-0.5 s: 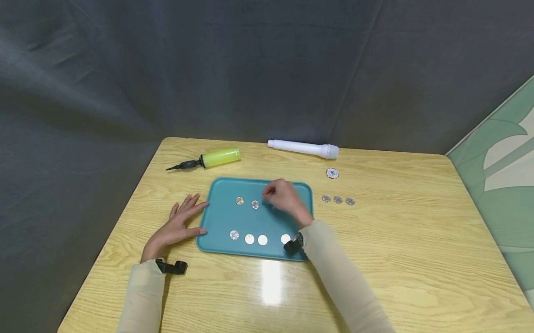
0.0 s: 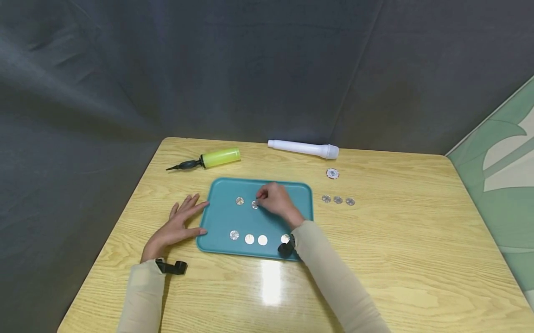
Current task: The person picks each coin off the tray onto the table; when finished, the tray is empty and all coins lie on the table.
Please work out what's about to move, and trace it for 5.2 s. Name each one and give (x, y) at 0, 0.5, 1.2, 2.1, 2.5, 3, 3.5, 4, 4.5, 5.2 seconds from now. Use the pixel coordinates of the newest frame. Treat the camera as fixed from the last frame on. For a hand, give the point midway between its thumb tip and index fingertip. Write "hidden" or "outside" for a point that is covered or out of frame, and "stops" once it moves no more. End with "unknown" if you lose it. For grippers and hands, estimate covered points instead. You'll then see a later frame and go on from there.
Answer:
silver coin: (255, 204) (255, 204) (256, 202) (256, 203) (258, 203) (261, 203) (264, 201) (274, 197) (291, 194) (321, 192)
right hand: (262, 201) (258, 203) (260, 202) (262, 206) (264, 203) (267, 202) (271, 198) (281, 194) (300, 191) (331, 189)

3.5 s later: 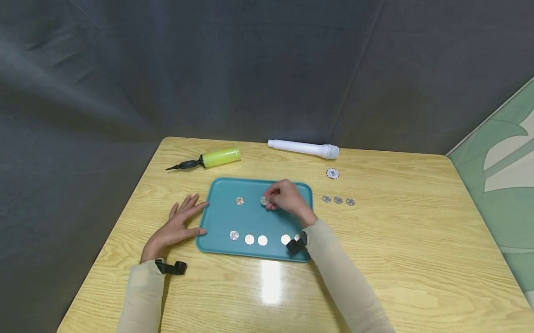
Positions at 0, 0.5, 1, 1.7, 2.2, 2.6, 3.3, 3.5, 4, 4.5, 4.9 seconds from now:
silver coin: (264, 201) (274, 197) (291, 194) (321, 192) (342, 192) (357, 196) (362, 201) stops
right hand: (271, 198) (281, 194) (300, 191) (331, 189) (353, 190) (365, 195) (372, 199) (372, 200) (372, 201) (373, 199) (370, 192)

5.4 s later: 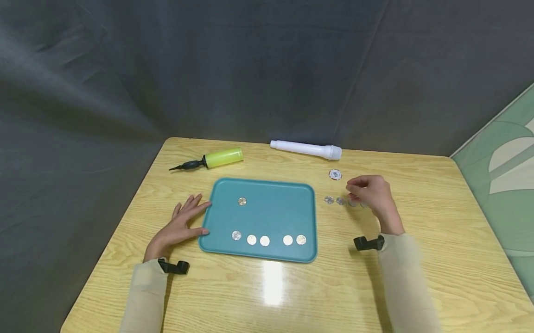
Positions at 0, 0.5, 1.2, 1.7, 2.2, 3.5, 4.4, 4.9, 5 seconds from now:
right hand: (354, 186) (316, 182) (269, 189) (254, 195) (246, 199) stops

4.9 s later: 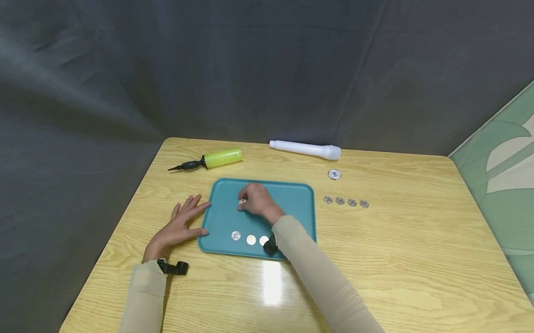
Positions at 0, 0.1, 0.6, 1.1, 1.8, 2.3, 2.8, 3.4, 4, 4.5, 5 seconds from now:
silver coin: (242, 202) (242, 202) (242, 203) (242, 203) (242, 203) (244, 202) (244, 201) (247, 201) (250, 201) (253, 201) (258, 200)
right hand: (245, 203) (244, 202) (245, 203) (245, 203) (245, 203) (248, 203) (248, 202) (251, 204) (257, 198) (260, 199) (265, 198)

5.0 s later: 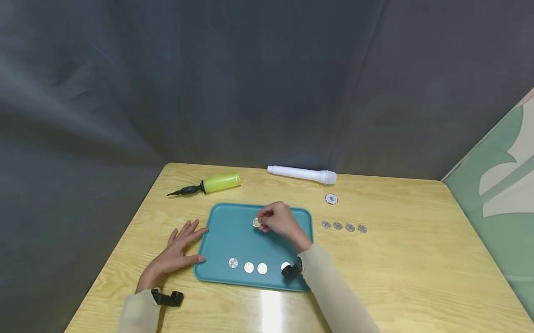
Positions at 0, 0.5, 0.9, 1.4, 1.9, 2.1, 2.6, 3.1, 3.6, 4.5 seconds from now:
silver coin: (256, 222) (272, 218) (289, 216) (308, 212) (332, 210) (343, 211) (365, 217) (377, 222) (377, 227) (377, 230)
right hand: (263, 220) (279, 214) (296, 212) (317, 210) (342, 207) (353, 207) (373, 215) (385, 222) (387, 227) (387, 229)

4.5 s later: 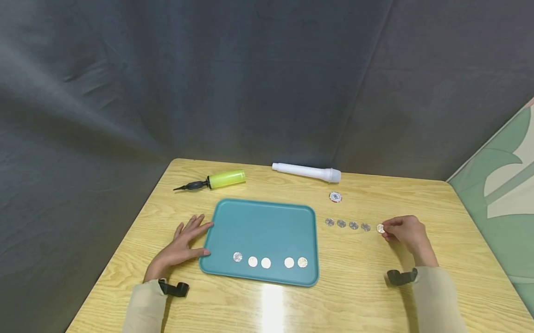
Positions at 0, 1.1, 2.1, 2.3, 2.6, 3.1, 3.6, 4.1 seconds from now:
right hand: (390, 228) (378, 216) (316, 248) (311, 254) (308, 257) (306, 261) stops

